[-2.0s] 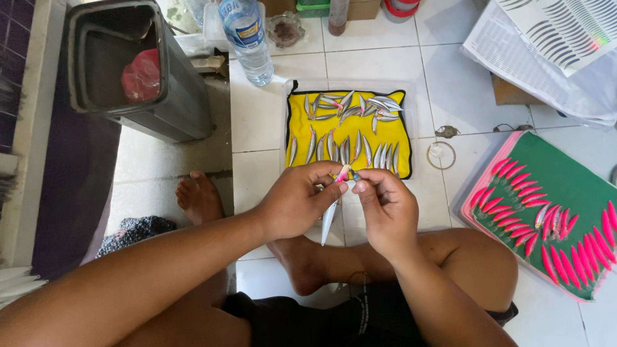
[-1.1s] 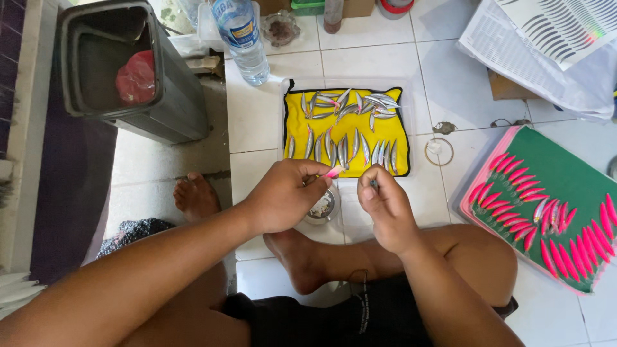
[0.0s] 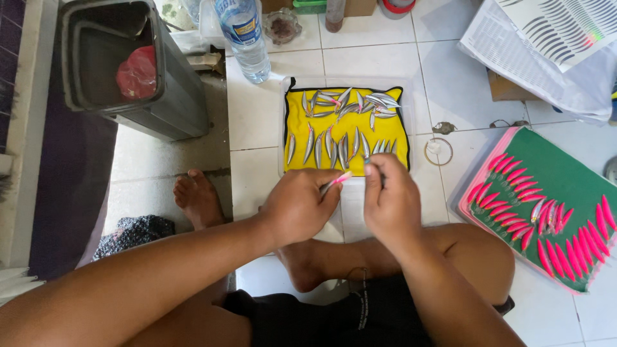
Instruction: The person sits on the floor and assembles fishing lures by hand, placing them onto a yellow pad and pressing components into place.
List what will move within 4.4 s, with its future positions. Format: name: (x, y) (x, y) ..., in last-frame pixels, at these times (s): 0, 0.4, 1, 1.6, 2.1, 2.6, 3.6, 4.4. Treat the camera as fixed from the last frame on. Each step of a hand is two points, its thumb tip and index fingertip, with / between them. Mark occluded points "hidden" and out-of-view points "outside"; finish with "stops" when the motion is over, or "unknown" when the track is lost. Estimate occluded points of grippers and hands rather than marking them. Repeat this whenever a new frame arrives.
silver fishing lure with pink throat and taped lip: (329, 186) (331, 188) (331, 179) (332, 180) (335, 174) (334, 197) (337, 196) (334, 201)
gray craft knife with teal collar: (367, 164) (373, 187) (365, 176) (366, 167) (382, 163) (350, 180) (344, 180) (364, 182)
left hand: (337, 182)/(351, 178) (335, 188)/(346, 183) (330, 179)/(340, 178) (327, 178)/(343, 178) (333, 179)/(341, 181) (333, 177)/(335, 178) (336, 178)/(330, 178) (336, 183)/(330, 180)
right hand: (372, 164)/(367, 162) (353, 180)/(348, 172) (353, 165)/(346, 166) (350, 172)/(345, 178) (384, 166)/(365, 161) (352, 183)/(354, 175) (347, 181)/(347, 178) (339, 174)/(342, 170)

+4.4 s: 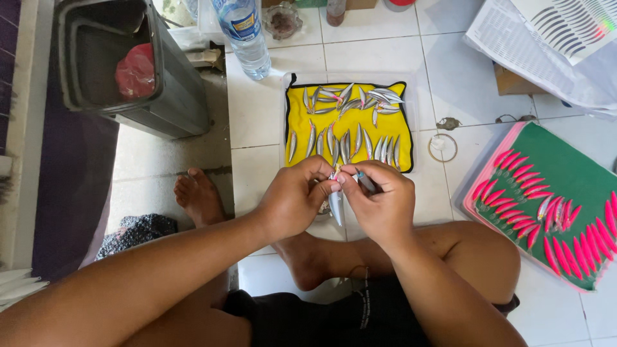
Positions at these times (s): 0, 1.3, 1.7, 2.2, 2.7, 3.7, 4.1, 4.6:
silver fishing lure with pink throat and taped lip: (335, 200) (316, 200) (324, 179) (326, 175) (328, 180) (321, 210) (329, 207) (326, 195)
gray craft knife with teal collar: (365, 181) (376, 175) (368, 179) (364, 180) (350, 175) (357, 224) (371, 206) (386, 204)
left hand: (337, 182)/(332, 179) (331, 176)/(343, 175) (324, 176)/(337, 174) (325, 177)/(337, 176) (319, 179)/(331, 183) (324, 213)/(328, 213) (326, 209)/(330, 207) (330, 199)/(339, 200)
right hand: (340, 173)/(343, 169) (362, 169)/(357, 154) (351, 175)/(354, 170) (346, 174)/(349, 171) (349, 173)/(349, 169) (338, 206)/(334, 210) (344, 201)/(344, 208) (352, 198)/(350, 195)

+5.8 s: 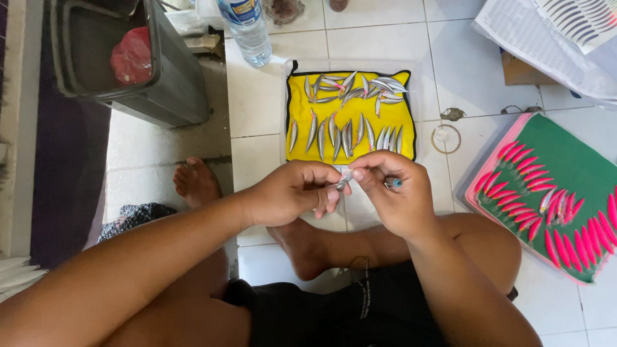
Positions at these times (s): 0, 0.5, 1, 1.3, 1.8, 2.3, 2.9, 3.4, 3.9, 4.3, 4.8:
silver fishing lure with pink throat and taped lip: (333, 187) (337, 177) (338, 172) (337, 175) (336, 172) (335, 172) (341, 165) (337, 164) (337, 175) stops
gray craft knife with teal collar: (392, 183) (373, 171) (370, 183) (367, 185) (360, 179) (359, 180) (354, 172) (363, 164) (388, 160) (378, 186) (373, 182)
left hand: (339, 195)/(346, 198) (334, 183)/(350, 183) (334, 178)/(350, 179) (340, 183)/(353, 180) (340, 180)/(352, 175) (342, 180)/(351, 175) (343, 173)/(354, 172) (339, 165)/(347, 173) (337, 177)/(342, 187) (341, 175)/(349, 183) (346, 178)/(356, 177)
right hand: (353, 168)/(349, 164) (385, 176)/(369, 174) (381, 185)/(369, 175) (377, 184)/(363, 173) (372, 182)/(360, 169) (366, 182)/(360, 172) (362, 177)/(360, 164) (372, 164)/(361, 152) (400, 162)/(387, 154) (360, 175)/(361, 185) (360, 170)/(357, 182)

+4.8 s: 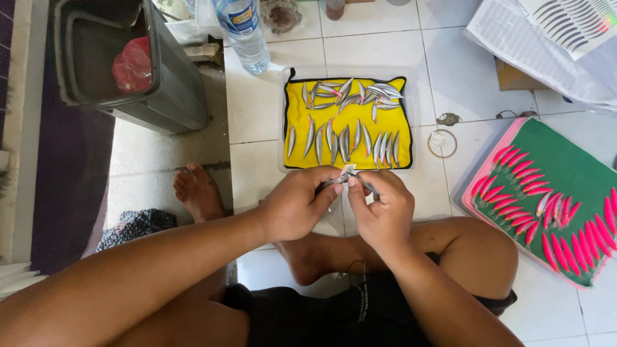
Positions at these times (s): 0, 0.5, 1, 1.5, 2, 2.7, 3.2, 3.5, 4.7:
silver fishing lure with pink throat and taped lip: (330, 182) (331, 184) (337, 185) (327, 199) (327, 202) (327, 210) (334, 212) (332, 210) (328, 196)
gray craft knife with teal collar: (367, 186) (366, 184) (365, 185) (398, 176) (361, 213) (354, 203) (360, 194) (367, 204) (366, 183)
left hand: (341, 182)/(351, 181) (341, 185)/(349, 182) (335, 187)/(344, 194) (332, 205)/(331, 210) (332, 209)/(331, 212) (328, 215)/(329, 220) (332, 211)/(327, 209) (328, 210)/(322, 206) (331, 190)/(327, 191)
right hand: (355, 174)/(352, 186) (354, 174)/(352, 182) (356, 179)/(356, 185) (366, 176)/(375, 171) (354, 196)/(347, 203) (347, 206)/(339, 208) (344, 208)/(344, 209) (343, 213)/(343, 209) (346, 185)/(342, 186)

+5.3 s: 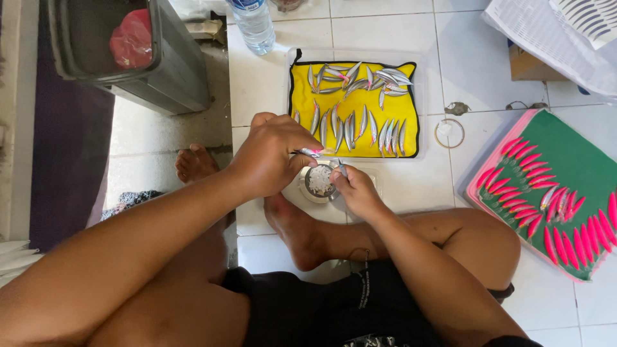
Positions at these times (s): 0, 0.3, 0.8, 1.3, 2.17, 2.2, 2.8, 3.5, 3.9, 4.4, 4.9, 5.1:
silver fishing lure with pink throat and taped lip: (307, 152) (315, 147) (303, 172) (302, 176) (305, 182) (305, 182) (320, 187) (316, 192) (313, 185) (317, 186) (312, 187) (309, 187)
gray craft knife with teal collar: (342, 171) (337, 182) (333, 180) (373, 161) (348, 165) (347, 163) (367, 160) (362, 173) (373, 147) (372, 154) stops
left hand: (320, 162)/(320, 152) (313, 154)/(324, 154) (309, 148)/(324, 153) (310, 149)/(322, 157) (315, 157)/(329, 167) (315, 157)/(329, 168) (333, 168)/(347, 179) (328, 173)/(345, 180) (323, 166)/(339, 168) stops
right hand: (336, 173)/(333, 181) (323, 183)/(324, 183) (329, 184)/(332, 185) (346, 149)/(349, 143) (341, 146)/(334, 154) (342, 147)/(336, 155) (356, 140)/(350, 155) (351, 153)/(340, 160) (361, 150)/(353, 128) (363, 152)/(362, 143) stops

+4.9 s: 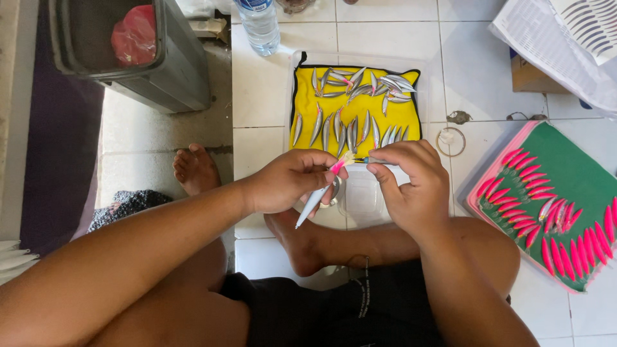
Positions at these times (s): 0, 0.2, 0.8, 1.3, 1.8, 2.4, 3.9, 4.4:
silver fishing lure with pink throat and taped lip: (317, 195) (314, 195) (310, 200) (311, 205) (314, 194) (317, 202) (342, 173) (336, 175)
gray craft knife with teal collar: (382, 163) (380, 162) (378, 171) (379, 180) (421, 157) (394, 175) stops
left hand: (331, 177)/(345, 180) (330, 176)/(345, 180) (330, 184)/(345, 184) (334, 190)/(348, 190) (332, 179)/(352, 180) (334, 186)/(356, 189) (348, 180)/(361, 165) (348, 171)/(357, 175)
right hand: (371, 161)/(371, 154) (371, 159)/(369, 153) (371, 165)/(367, 163) (365, 177)/(361, 174) (430, 155)/(411, 157) (361, 171)/(362, 162) (358, 178)/(361, 173) (366, 174)/(363, 166)

